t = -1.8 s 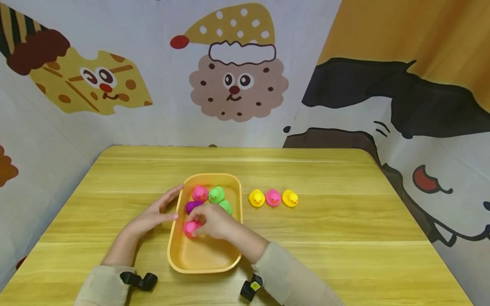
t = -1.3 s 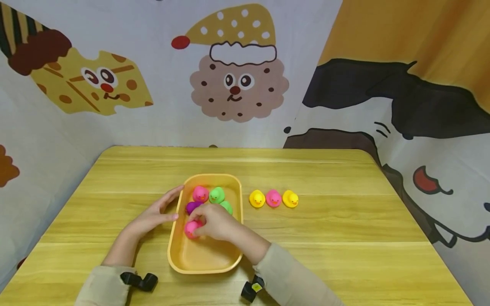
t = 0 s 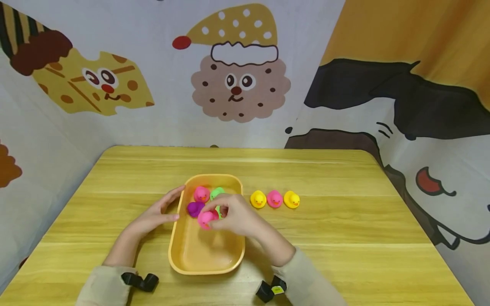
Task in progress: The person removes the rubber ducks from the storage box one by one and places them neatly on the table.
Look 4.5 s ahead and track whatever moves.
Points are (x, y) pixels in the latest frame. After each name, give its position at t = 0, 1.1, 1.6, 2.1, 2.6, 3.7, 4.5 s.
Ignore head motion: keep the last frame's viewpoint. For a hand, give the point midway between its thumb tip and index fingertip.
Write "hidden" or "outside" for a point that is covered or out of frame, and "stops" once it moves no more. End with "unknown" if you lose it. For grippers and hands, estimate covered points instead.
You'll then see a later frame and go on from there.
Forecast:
pink rubber duck: (207, 219) (240, 208) (259, 201) (284, 193) (301, 192) (310, 197) (308, 200)
right hand: (204, 221) (240, 210) (264, 203) (289, 194) (306, 192) (316, 196) (314, 199)

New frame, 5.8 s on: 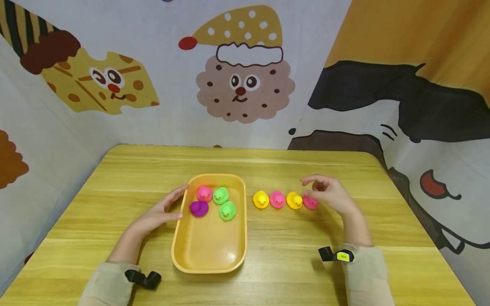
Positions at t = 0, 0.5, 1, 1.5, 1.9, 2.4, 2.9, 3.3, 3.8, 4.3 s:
green rubber duck: (227, 211) (227, 211) (227, 211) (227, 211) (227, 211) (227, 212) (228, 213) (227, 213) (230, 209) (237, 204)
right hand: (305, 188) (280, 188) (254, 199) (235, 211) (229, 213) (227, 212) (226, 212) (226, 212) (230, 208) (237, 204)

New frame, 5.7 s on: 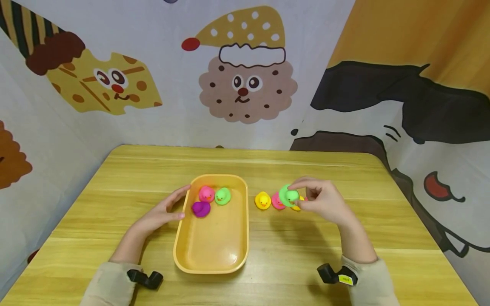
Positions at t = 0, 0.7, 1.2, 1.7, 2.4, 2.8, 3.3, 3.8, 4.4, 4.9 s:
green rubber duck: (289, 196) (316, 194) (329, 195) (333, 198) (333, 201) stops
right hand: (295, 197) (323, 195) (335, 195) (340, 198) (338, 201) (338, 203) (337, 204) (335, 204) (337, 197) (324, 187)

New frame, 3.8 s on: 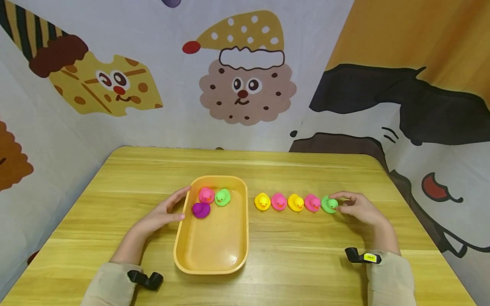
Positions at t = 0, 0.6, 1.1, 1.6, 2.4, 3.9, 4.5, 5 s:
right hand: (334, 204) (336, 197) (323, 188) (309, 183) (264, 195) (220, 196) stops

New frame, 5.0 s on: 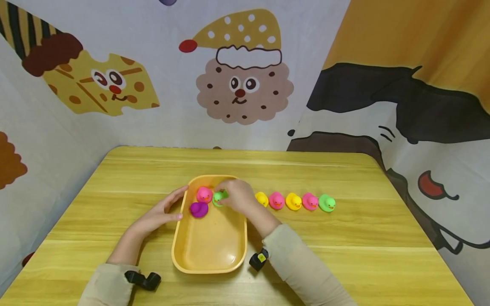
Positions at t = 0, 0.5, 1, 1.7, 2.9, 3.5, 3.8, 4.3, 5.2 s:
green rubber duck: (220, 199) (219, 198) (220, 195) (229, 190) (275, 185) (297, 186) (309, 187) (331, 189) (346, 198)
right hand: (216, 198) (215, 198) (218, 196) (229, 192) (280, 189) (303, 189) (315, 189) (337, 191) (352, 199)

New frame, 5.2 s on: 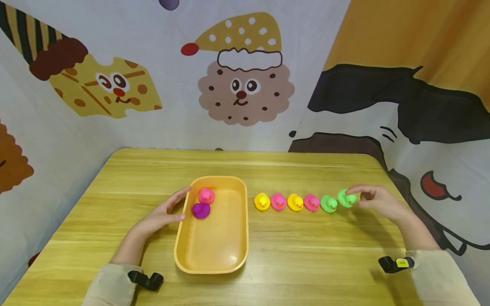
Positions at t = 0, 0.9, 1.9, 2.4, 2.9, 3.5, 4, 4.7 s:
right hand: (353, 200) (351, 204) (354, 199) (344, 193) (321, 192) (285, 196) (250, 206) (216, 214)

